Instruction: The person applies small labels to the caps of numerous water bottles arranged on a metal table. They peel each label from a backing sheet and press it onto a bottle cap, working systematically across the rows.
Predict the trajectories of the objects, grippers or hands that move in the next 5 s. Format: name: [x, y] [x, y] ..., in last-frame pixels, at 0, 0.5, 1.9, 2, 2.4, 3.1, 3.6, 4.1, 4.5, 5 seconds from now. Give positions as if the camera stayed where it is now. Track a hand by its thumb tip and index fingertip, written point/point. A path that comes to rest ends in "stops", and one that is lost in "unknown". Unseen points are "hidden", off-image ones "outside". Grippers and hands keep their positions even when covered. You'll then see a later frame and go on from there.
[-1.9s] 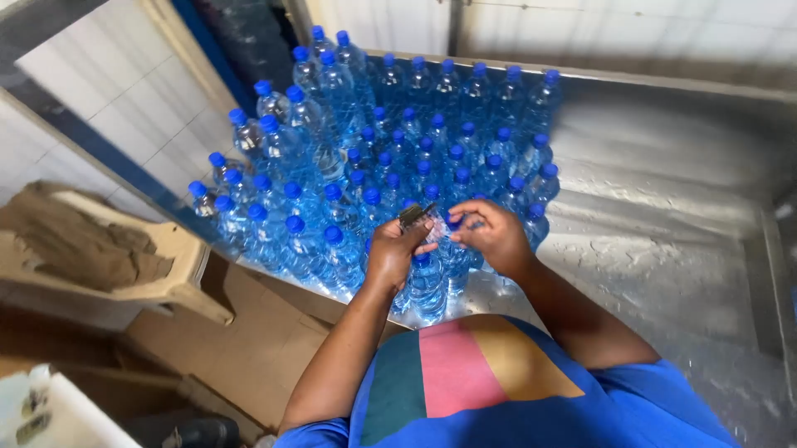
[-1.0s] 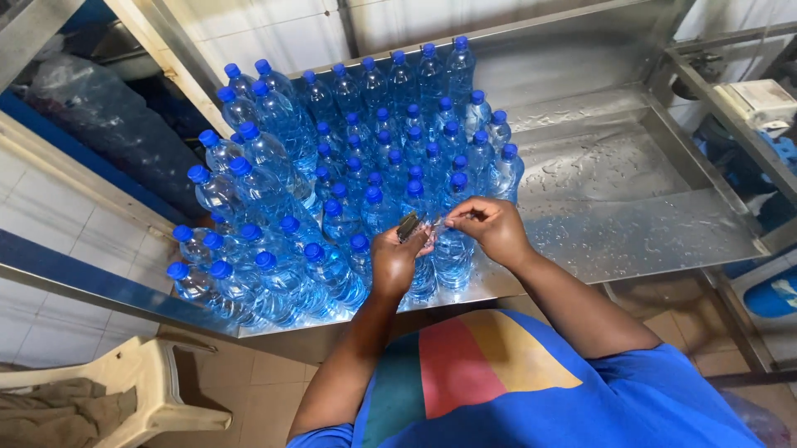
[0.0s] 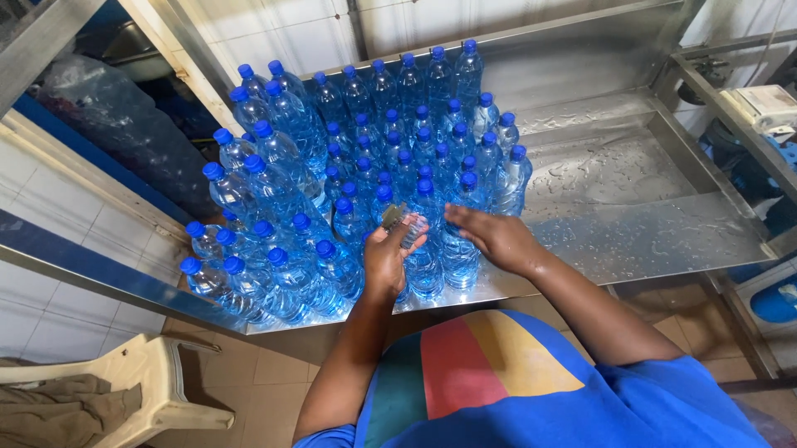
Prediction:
stack of clear plastic cap labels: [402, 223] [414, 228] [383, 228] [382, 227] [381, 229] [391, 234] [385, 238] [365, 234] [378, 237] [371, 240]
left hand: [408, 218]/[411, 215] [431, 228]/[432, 222] [393, 226]/[397, 219] [392, 226]/[394, 218] [394, 226]/[393, 219] [409, 233]/[405, 225] [399, 237]/[397, 230] [375, 230]/[375, 224] [394, 236]/[390, 227] [388, 240]/[384, 229]
right hand: [457, 233]/[446, 218] [436, 226]/[433, 219] [418, 211]/[414, 182] [416, 216]/[412, 182] [415, 221]/[416, 184] [415, 224]/[412, 223] [430, 224]/[410, 217] [416, 227]/[400, 215] [402, 245]/[398, 222] [399, 228]/[396, 224]

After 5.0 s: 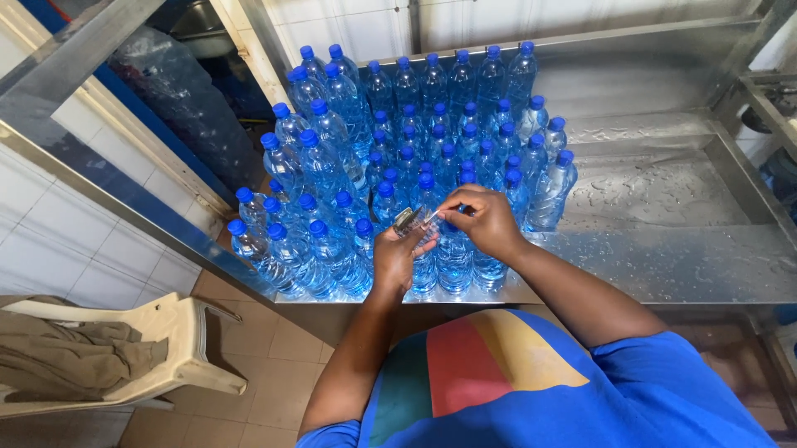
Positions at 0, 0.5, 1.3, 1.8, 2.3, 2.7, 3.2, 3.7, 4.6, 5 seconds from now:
stack of clear plastic cap labels: [411, 224] [387, 218] [385, 223] [391, 205] [376, 200] [347, 212] [352, 215] [352, 210] [348, 204] [324, 196]
single clear plastic cap label: hidden hidden hidden [415, 199] [397, 203] [398, 222] [389, 216] [397, 216] hidden hidden
left hand: [427, 226]/[424, 216] [401, 213]/[401, 210] [388, 223]/[391, 217] [407, 204]/[403, 197] [391, 205]/[392, 200] [355, 218]/[360, 211] [358, 220]/[365, 211] [357, 215]/[363, 208] [361, 211]/[363, 205] [338, 197]/[342, 194]
right hand: [441, 214]/[439, 210] [440, 186]/[437, 178] [410, 212]/[413, 173] [417, 203]/[416, 199] [406, 210]/[401, 204] [398, 221]/[398, 216] [389, 217]/[393, 211] [395, 212]/[395, 202] [370, 207]/[372, 197] [384, 184]/[386, 179]

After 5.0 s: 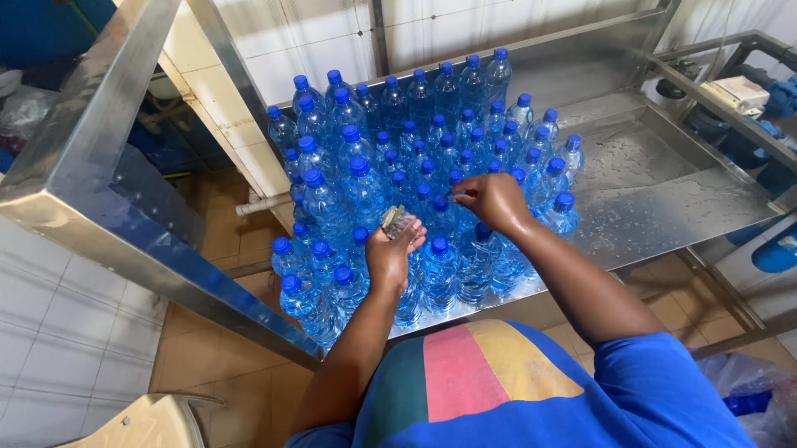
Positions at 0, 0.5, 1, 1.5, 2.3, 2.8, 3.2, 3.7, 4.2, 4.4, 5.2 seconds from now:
stack of clear plastic cap labels: [397, 224] [390, 221] [394, 226] [385, 234] [358, 242] [346, 248] [371, 254] [398, 268] [378, 248] [379, 249] [382, 237]
single clear plastic cap label: hidden hidden hidden hidden hidden hidden [391, 249] [415, 274] [444, 240] [443, 238] hidden
left hand: [418, 221]/[413, 217] [400, 221]/[400, 217] [410, 226]/[411, 219] [405, 236]/[400, 228] [375, 241]/[373, 238] [365, 246]/[362, 244] [385, 257]/[387, 250] [419, 278]/[417, 283] [396, 250]/[394, 243] [393, 252]/[395, 243] [393, 240]/[396, 231]
right hand: [451, 197]/[450, 192] [429, 206]/[426, 186] [408, 233]/[410, 224] [411, 235]/[413, 228] [414, 220]/[412, 214] [389, 243]/[387, 217] [390, 257]/[389, 251] [435, 278]/[418, 270] [444, 240]/[440, 233] [449, 240]/[440, 230] [435, 258]/[424, 220]

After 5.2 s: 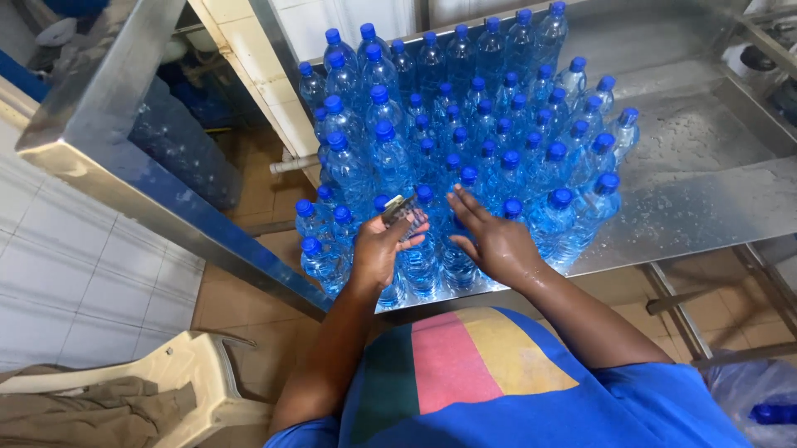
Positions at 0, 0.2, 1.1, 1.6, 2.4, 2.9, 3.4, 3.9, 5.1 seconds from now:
stack of clear plastic cap labels: [401, 212] [392, 212] [398, 232] [390, 237] [358, 218] [346, 213] [368, 215] [377, 228] [327, 217]
left hand: [412, 215]/[416, 206] [404, 215]/[408, 208] [416, 238]/[414, 231] [404, 240]/[404, 235] [377, 223]/[378, 216] [361, 215]/[365, 208] [379, 216]/[384, 211] [394, 230]/[392, 224] [334, 218]/[337, 211]
right hand: [454, 238]/[446, 196] [453, 244]/[443, 204] [423, 227]/[419, 218] [429, 233]/[411, 233] [427, 228]/[426, 218] [433, 255]/[397, 228] [439, 258]/[444, 209] [400, 224]/[400, 223] [379, 193]/[378, 184]

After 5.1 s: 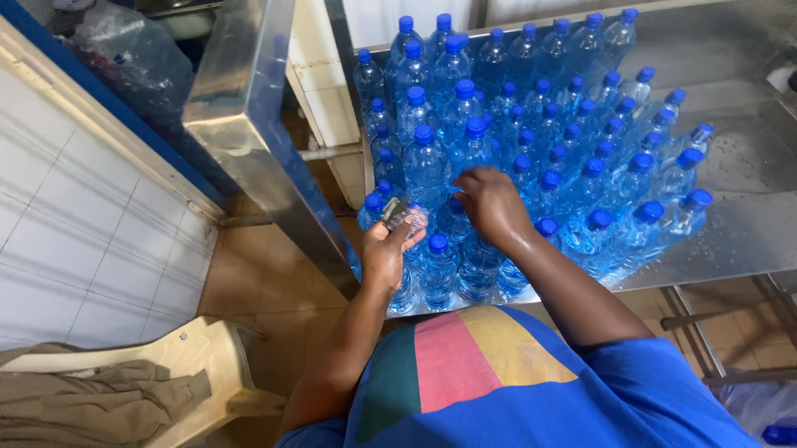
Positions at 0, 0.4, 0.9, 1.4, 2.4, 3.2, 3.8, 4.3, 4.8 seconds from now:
stack of clear plastic cap labels: [401, 217] [413, 224] [430, 242] [399, 252] [407, 263] [372, 311] [253, 261] [220, 222] [264, 162]
left hand: [410, 218]/[411, 211] [423, 225]/[426, 219] [446, 249]/[450, 242] [418, 257]/[417, 253] [427, 272]/[429, 268] [386, 319]/[387, 316] [268, 273]/[274, 266] [228, 233]/[239, 229] [272, 172]/[276, 171]
right hand: [455, 195]/[454, 186] [452, 226]/[445, 198] [466, 240]/[466, 232] [446, 247]/[440, 237] [433, 266]/[432, 265] [381, 242]/[380, 234] [360, 274]/[367, 255] [224, 230]/[228, 222] [261, 166]/[262, 166]

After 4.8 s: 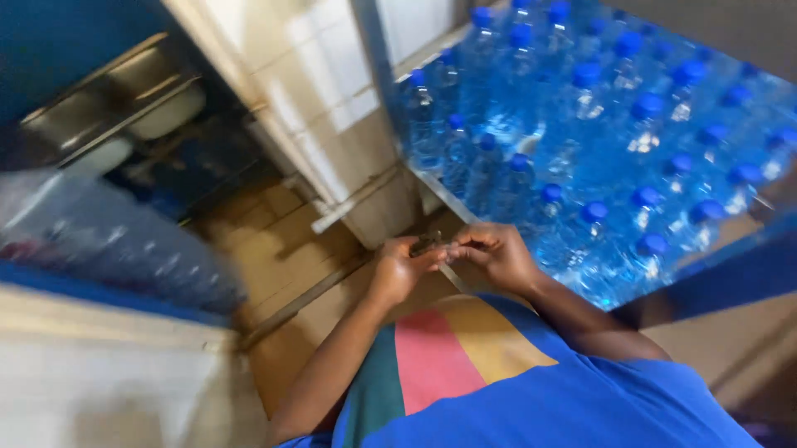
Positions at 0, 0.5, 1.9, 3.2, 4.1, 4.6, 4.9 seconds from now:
stack of clear plastic cap labels: [427, 245] [463, 194] [512, 170] [518, 177] [500, 166] [494, 151] [486, 143]
left hand: [450, 250]/[444, 247] [469, 213]/[467, 212] [515, 172]/[522, 176] [525, 192]/[525, 193] [508, 178]/[513, 179] [504, 164]/[507, 162] [497, 151]/[503, 155]
right hand: [446, 249]/[449, 249] [478, 214]/[485, 207] [604, 177]/[634, 164] [564, 211]/[570, 193] [529, 190]/[559, 175] [504, 160]/[510, 155] [562, 141]/[557, 126]

